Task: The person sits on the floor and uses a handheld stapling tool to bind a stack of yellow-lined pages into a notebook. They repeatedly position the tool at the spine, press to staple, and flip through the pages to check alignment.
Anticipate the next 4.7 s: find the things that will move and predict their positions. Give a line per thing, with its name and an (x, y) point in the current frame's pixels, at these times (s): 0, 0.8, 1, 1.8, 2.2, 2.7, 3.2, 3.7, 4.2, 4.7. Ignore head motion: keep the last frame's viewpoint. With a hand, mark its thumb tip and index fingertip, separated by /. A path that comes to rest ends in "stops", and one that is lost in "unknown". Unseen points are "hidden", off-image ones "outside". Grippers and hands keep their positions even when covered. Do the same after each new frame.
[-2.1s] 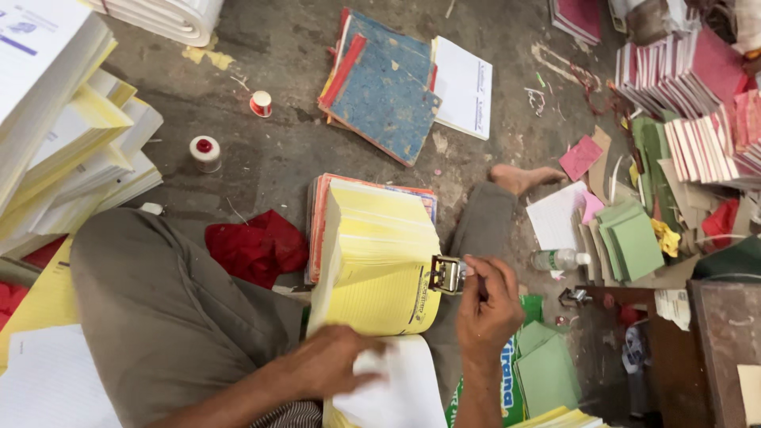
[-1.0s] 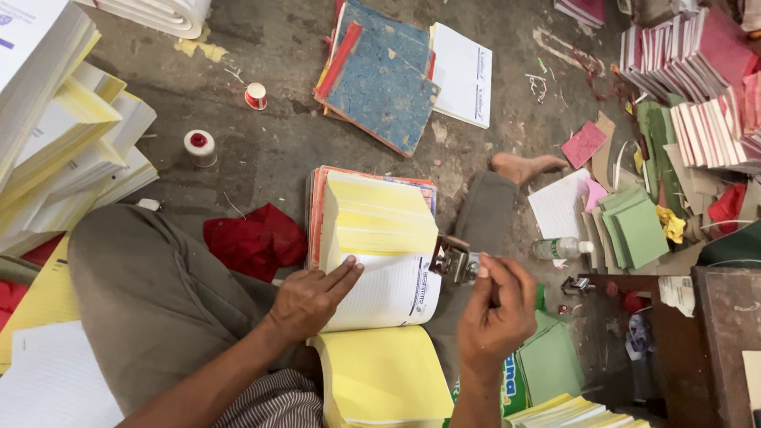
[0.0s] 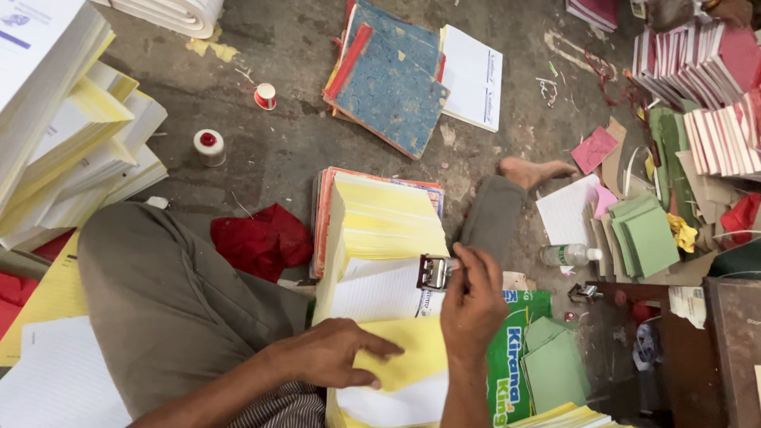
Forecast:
metal handheld numbering stamp: (436, 273) (438, 275) (434, 277) (453, 273) (437, 276) (428, 271) (432, 274) (428, 277) (429, 278) (452, 281)
left hand: (369, 356)/(390, 331) (356, 311)/(372, 284) (341, 287)/(358, 269) (338, 289)/(359, 270) (358, 316)/(371, 285) (360, 320)/(374, 295) (359, 322)/(375, 295) (358, 309)/(372, 281) (357, 305)/(369, 278) (344, 301)/(363, 285)
right hand: (458, 265)/(459, 248) (462, 268)/(462, 252) (452, 268)/(451, 251) (482, 265)/(484, 252) (459, 266)/(461, 250) (452, 264)/(452, 246) (453, 263)/(455, 245) (448, 267)/(447, 249) (450, 267)/(449, 249) (479, 269)/(484, 254)

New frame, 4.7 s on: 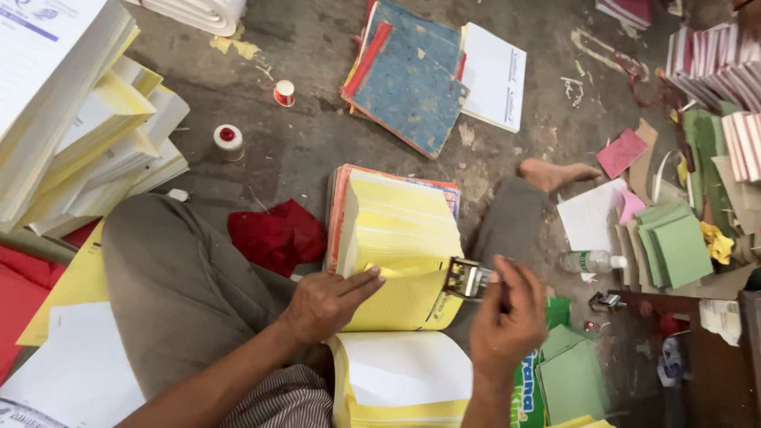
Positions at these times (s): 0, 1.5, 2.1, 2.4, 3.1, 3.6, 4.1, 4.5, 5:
metal handheld numbering stamp: (466, 281) (460, 262) (448, 276) (456, 264) (444, 274) (436, 273) (467, 268) (438, 270) (439, 273)
left hand: (356, 296)/(376, 281) (351, 275)/(369, 259) (349, 281)/(368, 261) (374, 324)/(395, 299) (368, 291)/(383, 269) (352, 284)/(371, 262) (356, 293)/(374, 276) (355, 281)/(372, 258) (366, 284)/(378, 260)
right hand: (495, 269)/(500, 253) (485, 265)/(486, 249) (468, 263)/(470, 242) (484, 265)/(485, 249) (465, 263)/(466, 244) (459, 265)/(457, 246) (493, 258)/(495, 244) (460, 264)/(460, 247) (459, 267)/(457, 248)

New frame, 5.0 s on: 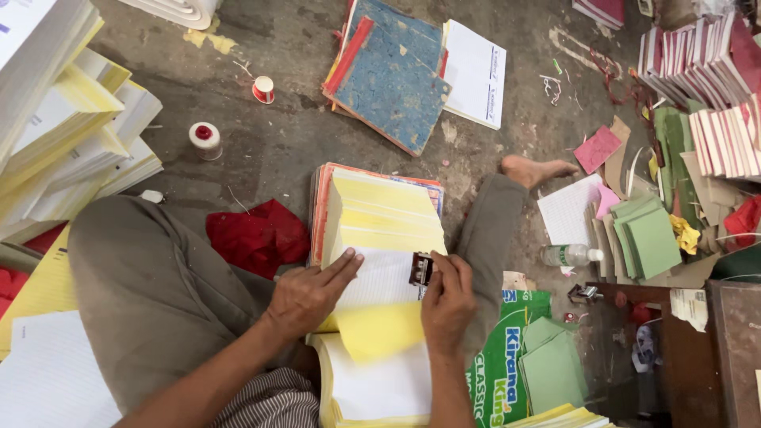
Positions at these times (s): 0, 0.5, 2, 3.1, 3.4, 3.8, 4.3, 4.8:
metal handheld numbering stamp: (422, 270) (426, 274) (427, 269) (440, 265) (425, 270) stops
left hand: (350, 283)/(362, 258) (343, 286)/(362, 262) (338, 275)/(355, 256) (354, 310)/(374, 294) (341, 281)/(363, 257) (346, 291)/(359, 265) (349, 287)/(361, 260) (343, 277)/(363, 254)
right hand: (442, 263)/(439, 244) (446, 266)/(444, 248) (447, 262)/(445, 243) (466, 271)/(464, 254) (447, 265)/(443, 247) (439, 266)/(436, 247) (440, 267)/(438, 247) (444, 269)/(440, 251)

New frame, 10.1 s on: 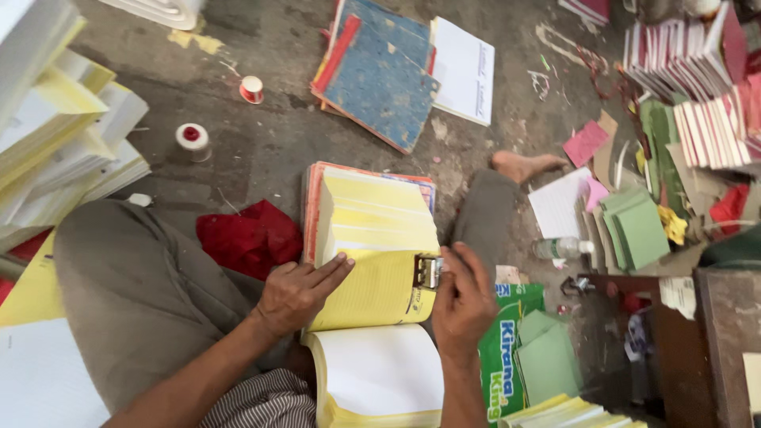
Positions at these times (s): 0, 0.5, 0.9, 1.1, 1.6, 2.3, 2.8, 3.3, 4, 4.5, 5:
metal handheld numbering stamp: (428, 272) (435, 271) (423, 276) (432, 262) (432, 261) (428, 262) (452, 274) (441, 266) (456, 275) (446, 268) (429, 263)
left hand: (333, 283)/(352, 262) (338, 283)/(361, 268) (350, 281)/(365, 259) (354, 318)/(372, 299) (323, 280)/(345, 258) (333, 277)/(354, 257) (331, 285)/(352, 265) (353, 311)/(364, 285) (336, 295)/(354, 278) (351, 339)/(372, 314) (343, 298)/(361, 279)
right hand: (451, 274)/(448, 258) (460, 277)/(456, 260) (447, 271)/(441, 252) (459, 272)/(456, 253) (463, 267)/(461, 253) (450, 264)/(446, 247) (480, 269)/(481, 254) (465, 259)/(465, 245) (485, 266)/(486, 253) (471, 256)/(472, 242) (449, 262)/(448, 244)

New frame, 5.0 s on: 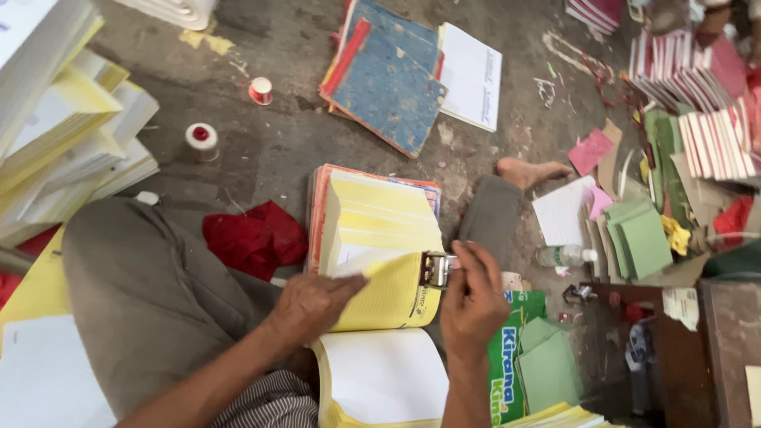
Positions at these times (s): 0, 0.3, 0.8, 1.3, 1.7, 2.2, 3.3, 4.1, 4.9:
metal handheld numbering stamp: (438, 270) (425, 274) (426, 274) (428, 280) (436, 283) (434, 282) (431, 275) (429, 283) (468, 278)
left hand: (350, 300)/(368, 282) (349, 291)/(365, 268) (350, 288)/(367, 265) (346, 287)/(367, 263) (359, 318)/(379, 290) (359, 293)/(374, 271) (336, 284)/(360, 263) (354, 293)/(368, 270) (343, 288)/(359, 280)
right hand: (458, 269)/(457, 252) (448, 264)/(446, 245) (447, 265)/(446, 246) (451, 274)/(447, 254) (459, 275)/(456, 254) (455, 275)/(451, 255) (455, 275)/(451, 257) (450, 277)/(446, 259) (497, 276)/(497, 262)

